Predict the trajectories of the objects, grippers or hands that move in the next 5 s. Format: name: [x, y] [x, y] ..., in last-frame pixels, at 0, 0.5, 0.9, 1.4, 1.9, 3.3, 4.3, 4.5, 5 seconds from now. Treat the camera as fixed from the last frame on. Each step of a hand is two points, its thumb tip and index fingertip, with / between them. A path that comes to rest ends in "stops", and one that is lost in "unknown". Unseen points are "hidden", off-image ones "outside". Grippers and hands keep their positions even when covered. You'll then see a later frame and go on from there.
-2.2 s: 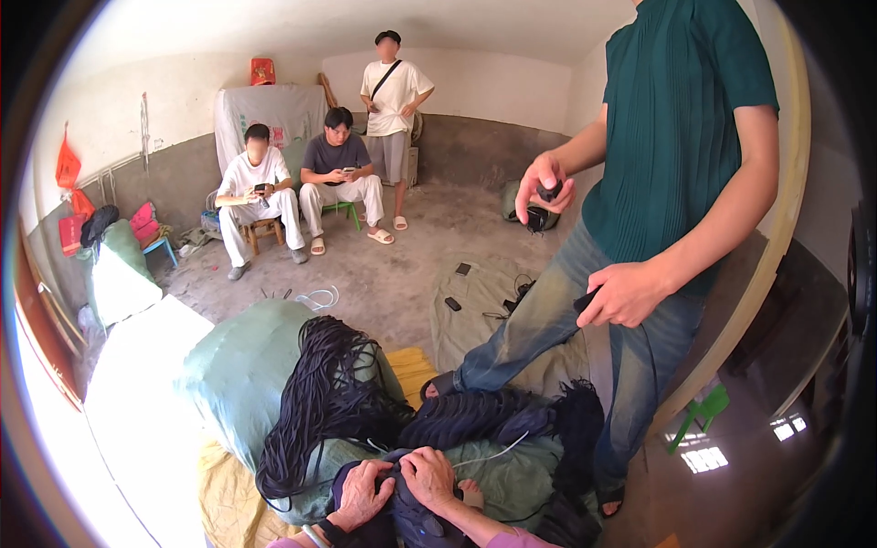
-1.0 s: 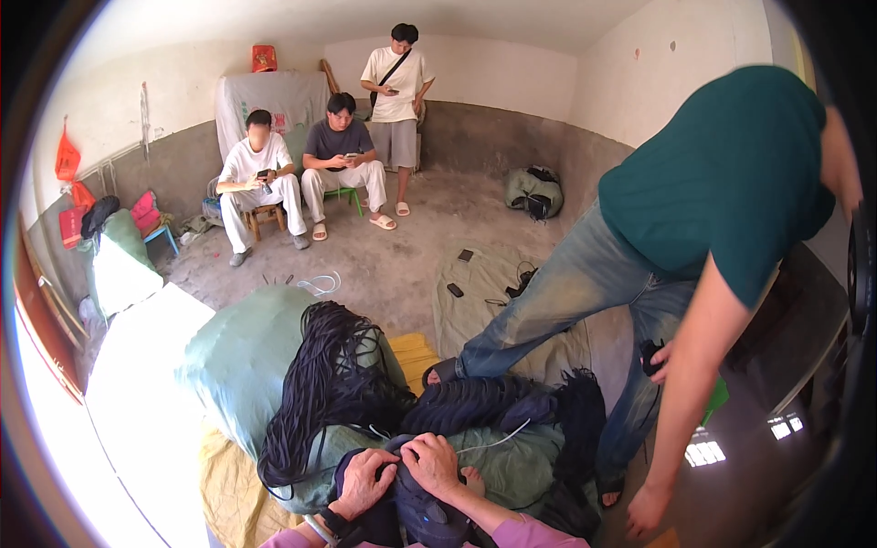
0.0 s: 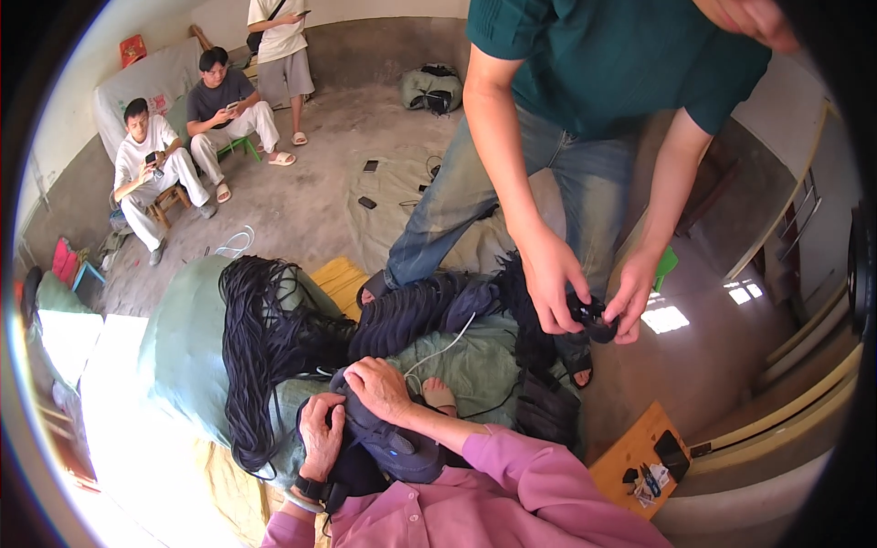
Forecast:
right hand: [349, 372]/[352, 373] [397, 334]/[394, 333] [432, 306]/[430, 305] [443, 298]/[450, 318] [461, 295]/[474, 319] [482, 284]/[489, 306] [539, 275]/[527, 291] [545, 267]/[535, 282] [541, 263]/[547, 263]

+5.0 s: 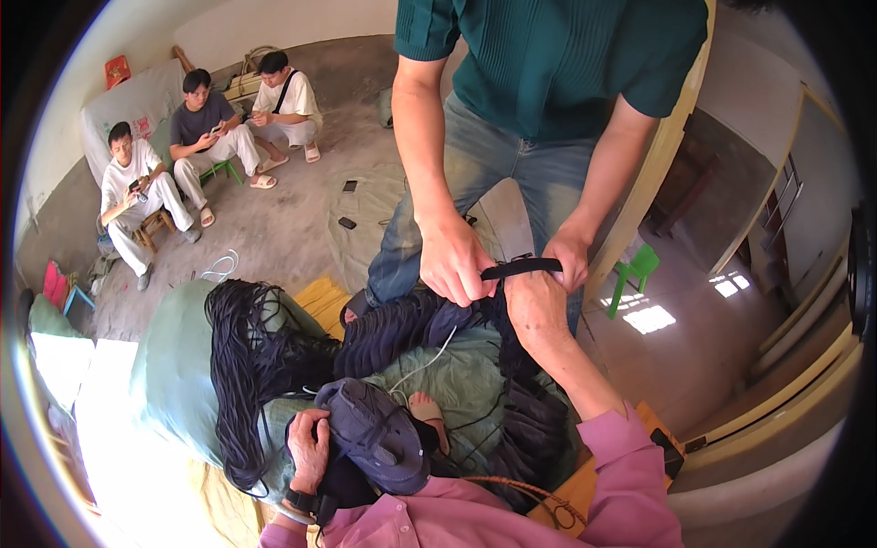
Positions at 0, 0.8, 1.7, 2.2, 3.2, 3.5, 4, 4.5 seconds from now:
right hand: [509, 276]/[515, 276] [508, 273]/[516, 272] [453, 207]/[463, 213] [454, 196]/[459, 206] [439, 204]/[443, 216] [424, 218]/[430, 225] [433, 225]/[438, 234] [432, 233]/[443, 240]

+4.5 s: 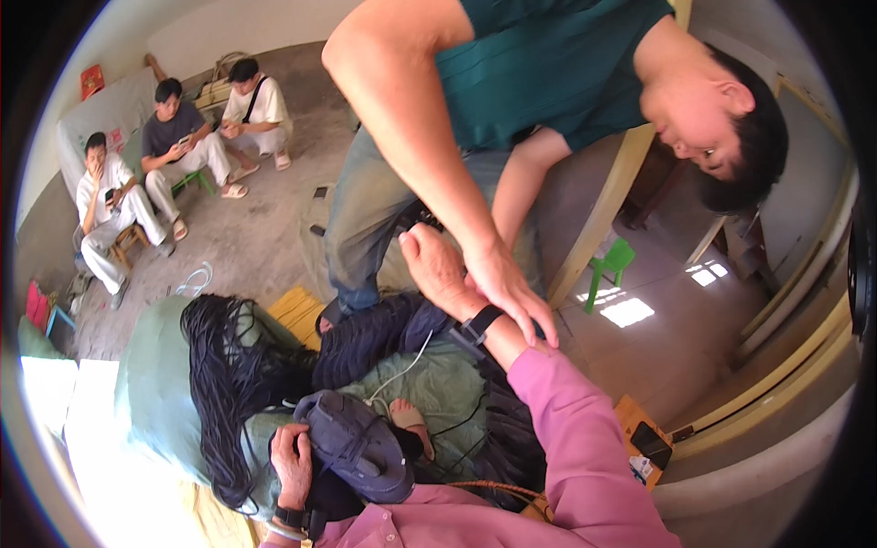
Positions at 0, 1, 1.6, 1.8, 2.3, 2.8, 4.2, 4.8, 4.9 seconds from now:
right hand: [403, 237]/[414, 243] [401, 254]/[412, 256] [390, 280]/[402, 279] [388, 322]/[372, 312] [499, 310]/[505, 291] [497, 290]/[502, 279] [427, 286]/[423, 298] [411, 275]/[406, 286] [402, 271]/[397, 283]

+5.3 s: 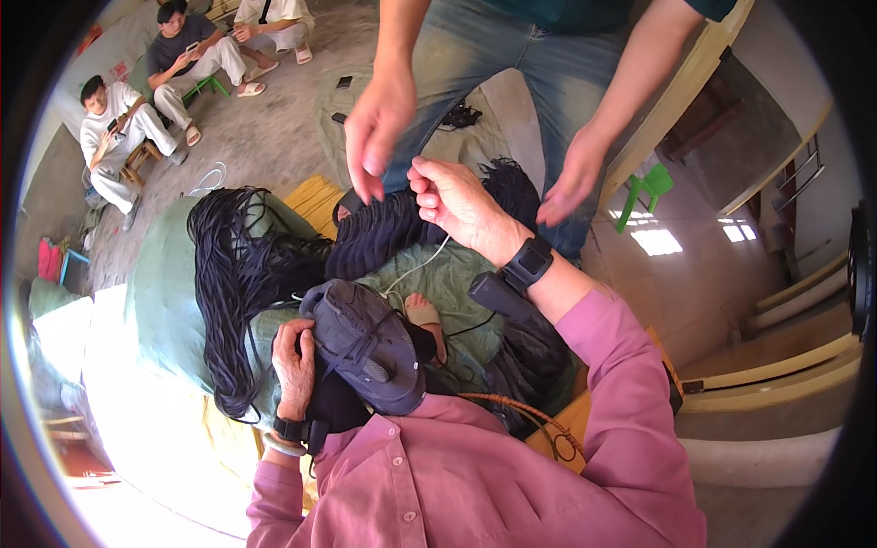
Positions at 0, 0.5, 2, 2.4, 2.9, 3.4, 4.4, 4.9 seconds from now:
black shoelace: [362, 345] [362, 345] [368, 345] [367, 339] [366, 335] [376, 324] [379, 326] [370, 323]
left hand: [307, 331]/[308, 326] [309, 328]/[312, 321] [327, 373]/[321, 368] [321, 374]/[320, 369] [323, 387]/[322, 380] [309, 398]/[307, 391] [345, 356]/[344, 347] [354, 342]/[353, 331]
right hand: [415, 159]/[412, 177] [403, 258]/[407, 253] [398, 301]/[403, 309] [400, 286]/[401, 288] [405, 254]/[408, 247] [448, 223]/[451, 216] [514, 190]/[509, 185] [398, 312]/[372, 300]

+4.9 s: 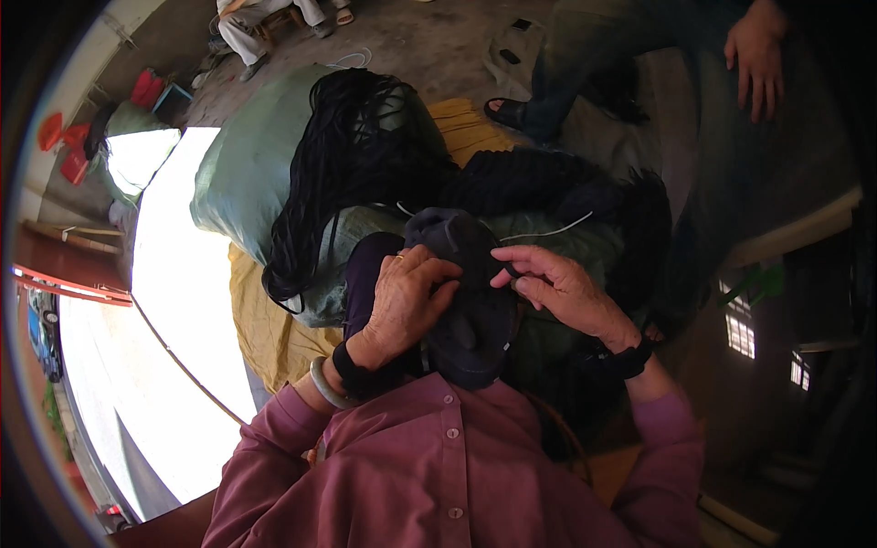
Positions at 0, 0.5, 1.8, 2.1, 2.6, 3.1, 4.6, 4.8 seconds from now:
left hand: [450, 288]/[455, 276] [452, 283]/[448, 251] [490, 279]/[499, 273] [461, 282]/[462, 285] [470, 295]/[464, 290] [445, 270]/[447, 271] [465, 279]/[468, 275] [461, 285]/[463, 279]
right hand: [519, 283]/[496, 255] [517, 285]/[495, 271] [516, 277]/[497, 257] [555, 265]/[544, 256] [483, 295]/[475, 272] [498, 284]/[498, 281] [485, 287]/[495, 285] [480, 290]/[488, 286]

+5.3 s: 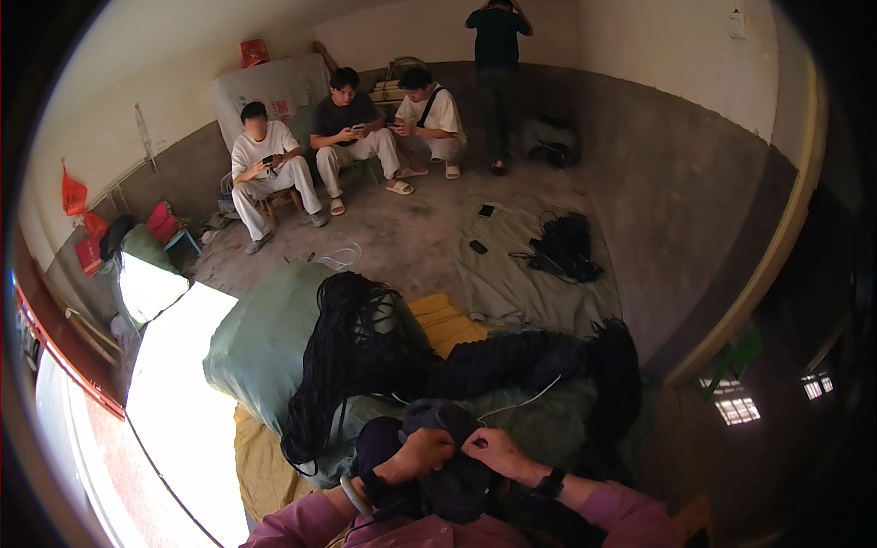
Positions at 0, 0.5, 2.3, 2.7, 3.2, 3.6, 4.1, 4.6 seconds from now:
black shoelace: [458, 449] [456, 453] [460, 454] [459, 452] [399, 461] [394, 458] [409, 458] [403, 459]
left hand: [450, 447]/[452, 450] [451, 451]/[450, 457] [417, 461]/[406, 453] [407, 462]/[404, 459] [305, 463]/[303, 462] [283, 452]/[282, 453] [366, 457]/[369, 450] [444, 494]/[449, 487]
right hand: [462, 446]/[464, 445] [458, 452]/[466, 449] [505, 447]/[512, 443] [507, 420]/[505, 418] [466, 452]/[464, 445] [465, 456]/[463, 447] [465, 455]/[460, 448] [462, 450]/[463, 448]

